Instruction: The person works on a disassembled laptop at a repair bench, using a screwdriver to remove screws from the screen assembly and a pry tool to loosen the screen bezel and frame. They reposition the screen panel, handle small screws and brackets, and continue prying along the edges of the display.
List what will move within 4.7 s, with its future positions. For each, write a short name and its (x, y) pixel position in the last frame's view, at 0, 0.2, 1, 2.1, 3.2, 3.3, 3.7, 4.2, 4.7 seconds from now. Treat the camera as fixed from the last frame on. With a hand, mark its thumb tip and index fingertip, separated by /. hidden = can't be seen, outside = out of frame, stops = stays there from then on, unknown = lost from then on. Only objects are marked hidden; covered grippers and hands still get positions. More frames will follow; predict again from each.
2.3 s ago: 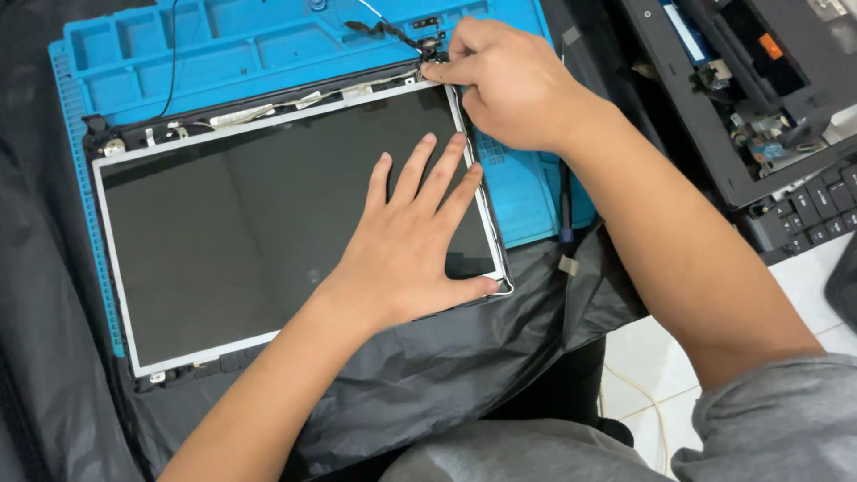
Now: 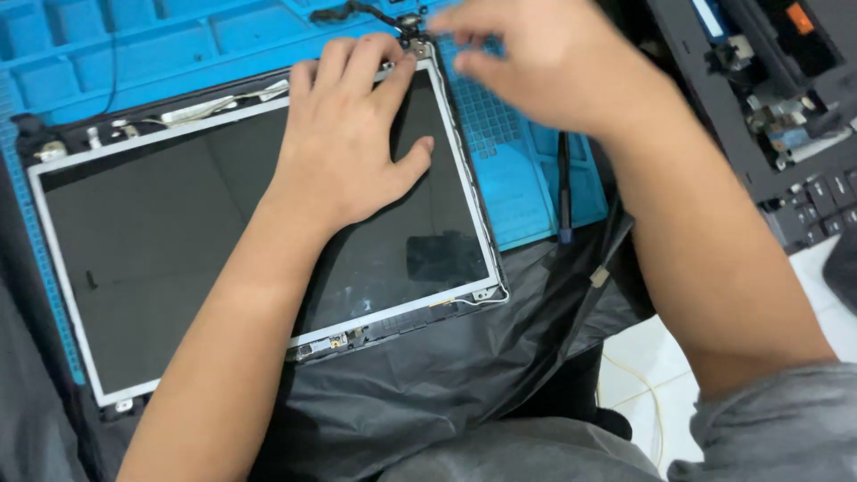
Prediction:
black screwdriver with blue cap: (562, 150) (562, 150) (562, 150) (571, 68) (577, 50) (577, 51) (583, 46) stops
left hand: (425, 149)/(403, 72) (435, 151)/(405, 67) (523, 132)/(526, 97) (524, 140)/(523, 139) (546, 138)/(531, 130) (545, 138)/(531, 132) (533, 139)/(528, 139) (531, 135)/(527, 132) (547, 131)/(529, 127)
right hand: (473, 64)/(464, 37) (574, 47)/(582, 26) (542, 252)/(551, 200) (550, 245)/(556, 206) (556, 232)/(566, 193) (557, 233)/(566, 193) (563, 231)/(573, 190) (572, 224)/(580, 188) (571, 228)/(583, 190)

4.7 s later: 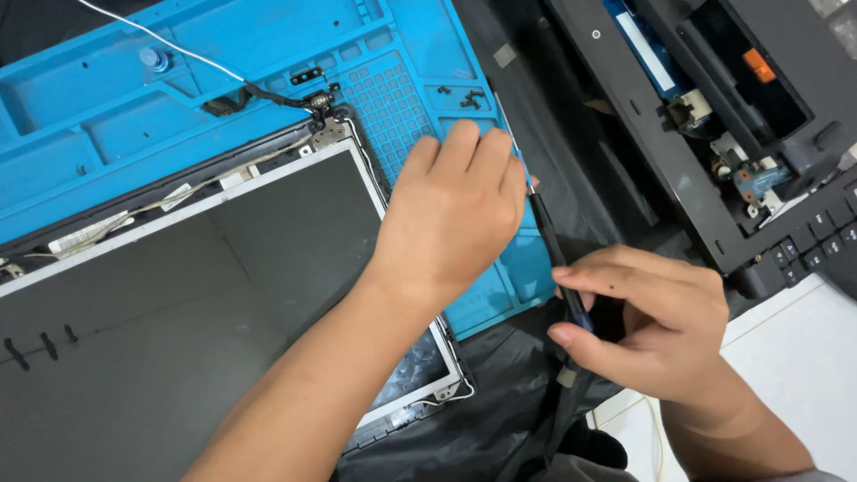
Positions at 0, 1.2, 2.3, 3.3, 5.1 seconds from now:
black screwdriver with blue cap: (538, 208) (617, 200) (625, 212) (633, 318) outside
small black screw: hidden hidden hidden (428, 288) (378, 147)
left hand: (520, 185)/(497, 184) (503, 188)/(489, 184) (431, 95)/(435, 85) (402, 280)/(370, 276) (379, 245)/(344, 172)
right hand: (553, 317)/(565, 272) (649, 269)/(676, 258) (687, 306)/(710, 279) (789, 363)/(754, 316) unknown

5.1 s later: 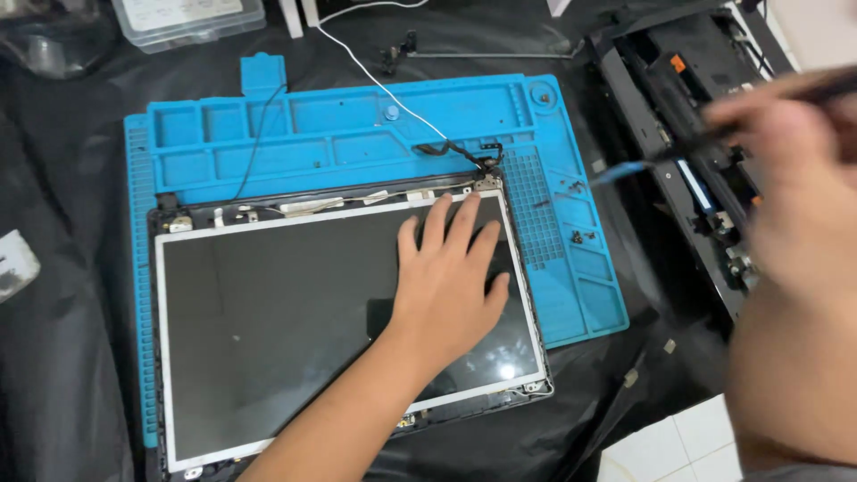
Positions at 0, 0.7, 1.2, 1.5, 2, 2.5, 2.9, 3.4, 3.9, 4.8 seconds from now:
black screwdriver with blue cap: (676, 151) (578, 105) (553, 113) (547, 113) (538, 117) (532, 130) (532, 124) (526, 133) (519, 132) (518, 123)
small black screw: (540, 205) (489, 168) (482, 181) stops
left hand: (499, 278)/(491, 225) (503, 282)/(494, 225) (504, 282)/(494, 225) (504, 282)/(495, 225) (505, 282)/(484, 215) (504, 284)/(483, 217) (503, 282)/(483, 214) (504, 282)/(485, 215) (502, 281)/(481, 214) (504, 283)/(465, 207)
right hand: (808, 160)/(848, 115) (619, 49)/outside (589, 62)/(620, 5) (579, 71)/(601, 19) (566, 69)/(597, 1) (539, 94)/(580, 25) (579, 79)/(573, 36) (522, 93)/(559, 34) (517, 93)/(554, 40) (537, 81)/(548, 27)

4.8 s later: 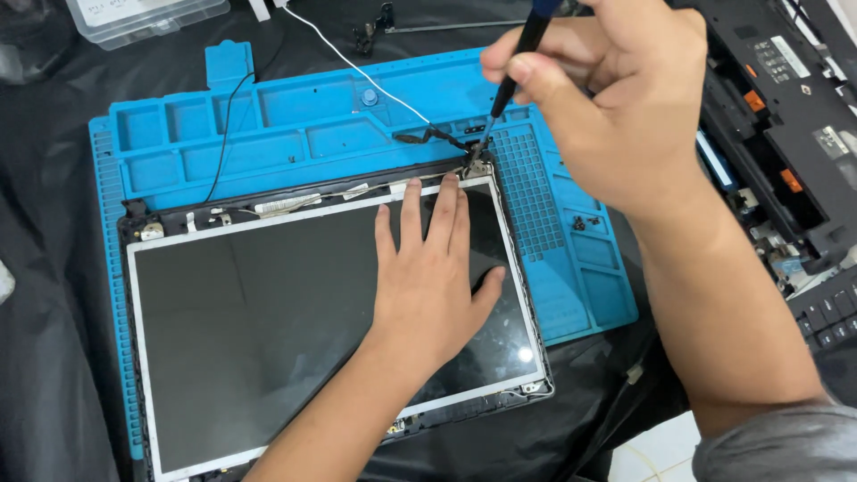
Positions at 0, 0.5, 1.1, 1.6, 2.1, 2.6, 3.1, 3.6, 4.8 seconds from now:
black screwdriver with blue cap: (501, 102) (533, 83) (720, 77) (727, 66) (659, 136) (588, 171) (587, 174) (642, 233) (608, 379)
small black screw: hidden hidden hidden hidden (481, 257) (481, 275) (481, 270) (526, 329) hidden
left hand: (497, 276)/(453, 195) (499, 274)/(459, 193) (535, 188)/(551, 163) (547, 181)/(553, 173) (468, 258)/(486, 269) (466, 274)/(488, 279) (466, 274)/(489, 282) (496, 295)/(513, 293) (513, 346)/(523, 305)
right hand: (521, 52)/outside (555, 28)/(549, 16) (789, 28)/(767, 9) (790, 28)/outside outside/(736, 24) (687, 89)/(647, 107) (672, 103)/(647, 120) (715, 163)/(685, 175) (647, 369)/(698, 323)

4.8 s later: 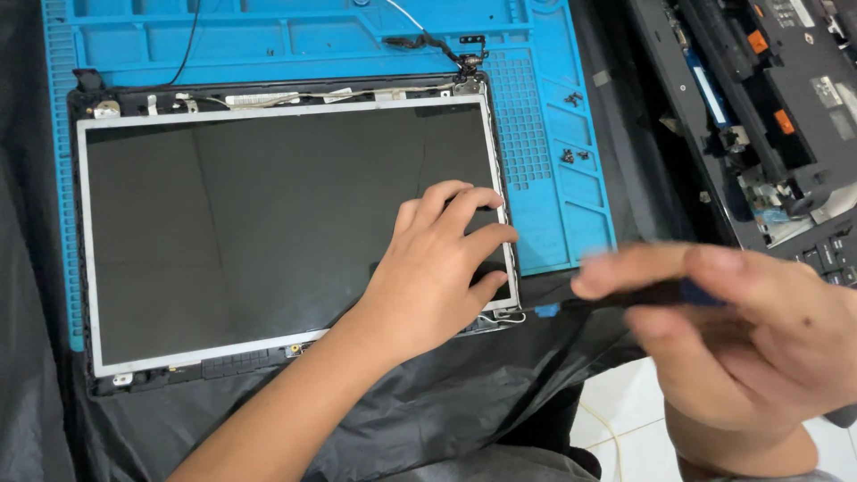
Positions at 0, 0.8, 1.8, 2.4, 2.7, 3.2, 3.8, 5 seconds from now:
black screwdriver with blue cap: (596, 303) (601, 319) (596, 321) (588, 336) (588, 323) (584, 346) (604, 334) hidden
left hand: (497, 283)/(511, 240) (499, 281)/(511, 242) (499, 277)/(510, 242) (506, 282)/(513, 241) (506, 281)/(510, 242) (509, 275)/(510, 203) (505, 282)/(513, 203) outside
right hand: (637, 296)/(703, 239) (684, 340)/(710, 273) (661, 331)/(680, 263) (608, 369)/(683, 312) (650, 321)/(700, 288) (621, 353)/(649, 317) (629, 337)/(790, 271) unknown

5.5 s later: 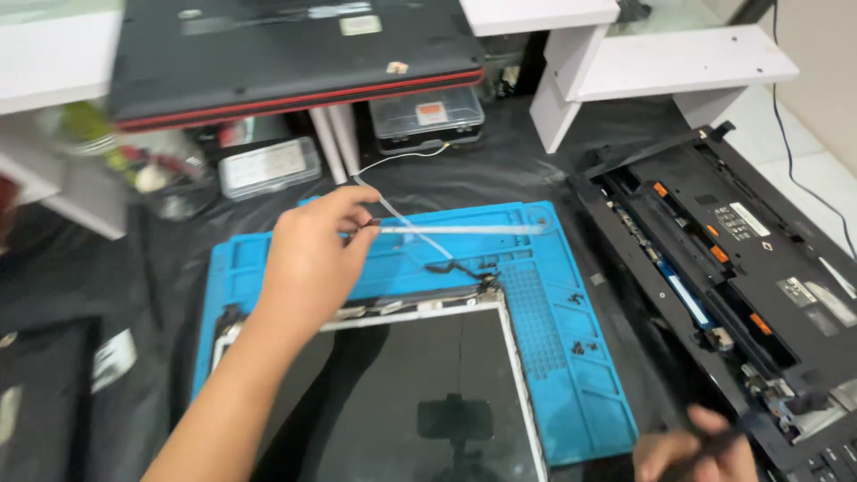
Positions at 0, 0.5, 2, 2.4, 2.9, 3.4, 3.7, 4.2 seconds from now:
black screwdriver with blue cap: (690, 465) (636, 390) (191, 267) (193, 264) (199, 268) (208, 263) (210, 263) (220, 258)
metal hinge with long bracket arm: (435, 230) (287, 375) (190, 406) (195, 418) (196, 457) (194, 432) stops
left hand: (371, 229)/(374, 194) (215, 297)/(203, 265) (170, 315)/(162, 303) (170, 325)/(167, 314) (163, 330)/(161, 331) (173, 327)/(172, 328) (176, 328)/(174, 330) (180, 327)/(178, 330)
right hand: (727, 448)/(689, 418) (654, 418)/(618, 393) (172, 286)/(192, 277) (177, 276)/(200, 269) (181, 283)/(192, 272) (195, 291)/(202, 274) (204, 299)/(203, 275) (202, 278)/(207, 267)

